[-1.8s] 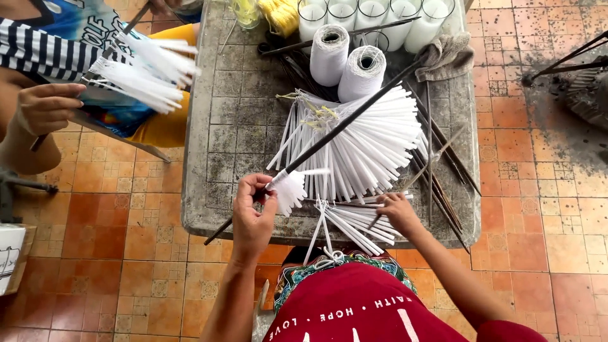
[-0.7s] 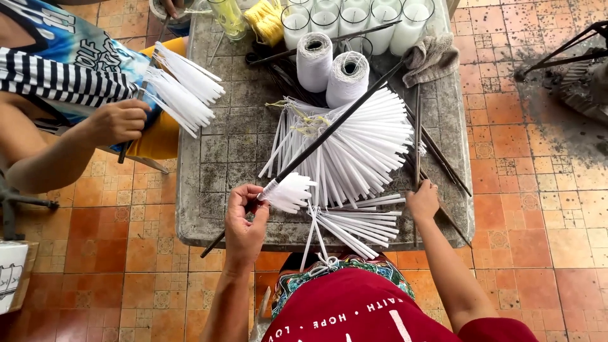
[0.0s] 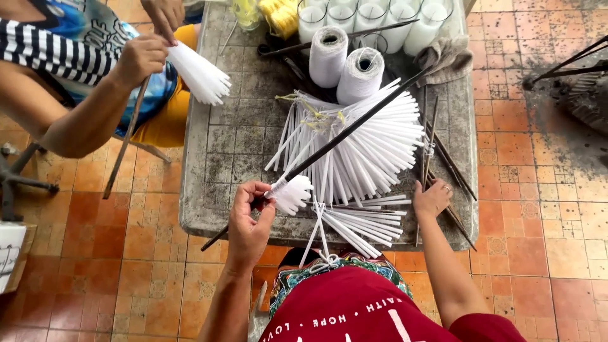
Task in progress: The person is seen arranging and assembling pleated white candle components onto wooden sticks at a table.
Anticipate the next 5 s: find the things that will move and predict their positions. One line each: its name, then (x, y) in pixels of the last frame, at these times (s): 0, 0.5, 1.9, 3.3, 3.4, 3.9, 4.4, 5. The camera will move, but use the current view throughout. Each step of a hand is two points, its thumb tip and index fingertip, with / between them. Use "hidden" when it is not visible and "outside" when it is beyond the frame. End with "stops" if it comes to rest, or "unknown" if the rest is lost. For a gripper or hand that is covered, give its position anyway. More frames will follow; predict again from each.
wooden stick with large bunch of white candles: (290, 191) (297, 186) (252, 207) (266, 205) (256, 193) (240, 143) (242, 153) (242, 153)
bundle of dark wooden sticks: (447, 178) (447, 178) (447, 178) (447, 178) (447, 178) (447, 178) (447, 178) (441, 154)
single thin wooden stick: (422, 163) (444, 148) (347, 132) (376, 180) (374, 162) (363, 146) (435, 146) hidden
left hand: (271, 203)/(268, 192) (283, 200)/(282, 187) (233, 212)/(222, 214) (200, 202)/(197, 190) (199, 168)/(197, 153) (219, 166)/(214, 160) (268, 167)/(266, 169) (353, 217)/(350, 204)
right hand: (417, 184)/(434, 184) (437, 175)/(438, 176) (380, 132)/(373, 122) (410, 196)/(405, 186) (416, 191)/(416, 180) (402, 186)/(403, 178) (446, 189)/(446, 187) (433, 180)/(458, 159)

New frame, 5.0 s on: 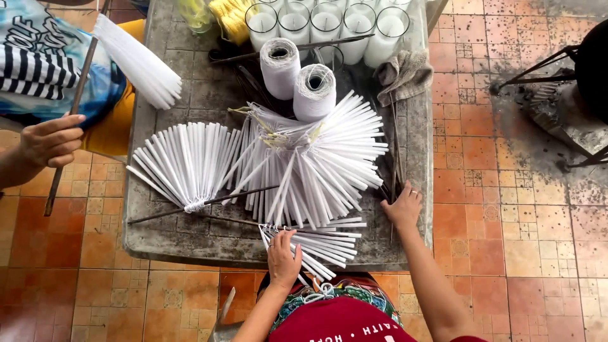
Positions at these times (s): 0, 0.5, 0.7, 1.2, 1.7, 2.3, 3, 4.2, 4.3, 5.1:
wooden stick with small bunch of white candles: (312, 247) (312, 247) (312, 247) (312, 247) (312, 247) (312, 247) (312, 247) (289, 265) (301, 269) (286, 252)
bundle of dark wooden sticks: (393, 176) (415, 191) (453, 221) (467, 188) (463, 220) (398, 175) stops
left hand: (299, 246)/(295, 233) (369, 199)/(387, 183) (372, 192)/(382, 174) (513, 232)/(504, 219) (497, 243)/(510, 221) (333, 190)/(321, 183) (275, 154)/(272, 146) (239, 278)/(238, 275) (247, 296)/(250, 288) (257, 297)/(257, 280)
right hand: (385, 203)/(409, 182) (418, 233)/(431, 226) (486, 281)/(480, 263) (421, 249)/(420, 246) (431, 206)/(432, 201) (390, 186)/(413, 171) (379, 207)/(401, 191) (308, 272)/(311, 265) (309, 291)/(315, 286) (265, 263)/(266, 240)

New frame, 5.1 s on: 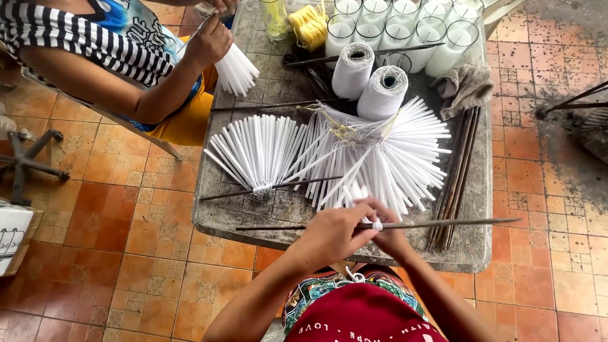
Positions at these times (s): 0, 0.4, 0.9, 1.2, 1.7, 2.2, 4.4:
wooden stick with small bunch of white candles: (369, 220) (351, 204) (336, 223) (343, 201) (344, 205) (352, 207) hidden
left hand: (375, 233)/(373, 220) (353, 194)/(352, 187) (349, 191)/(347, 189) (345, 167)/(345, 163) (343, 173)/(348, 168) (353, 175)/(365, 163) outside
right hand: (353, 227)/(355, 205) (337, 237)/(353, 213) (333, 239)/(354, 198) (343, 223)/(359, 199) (353, 235)/(361, 212) (382, 244)/(392, 225) outside

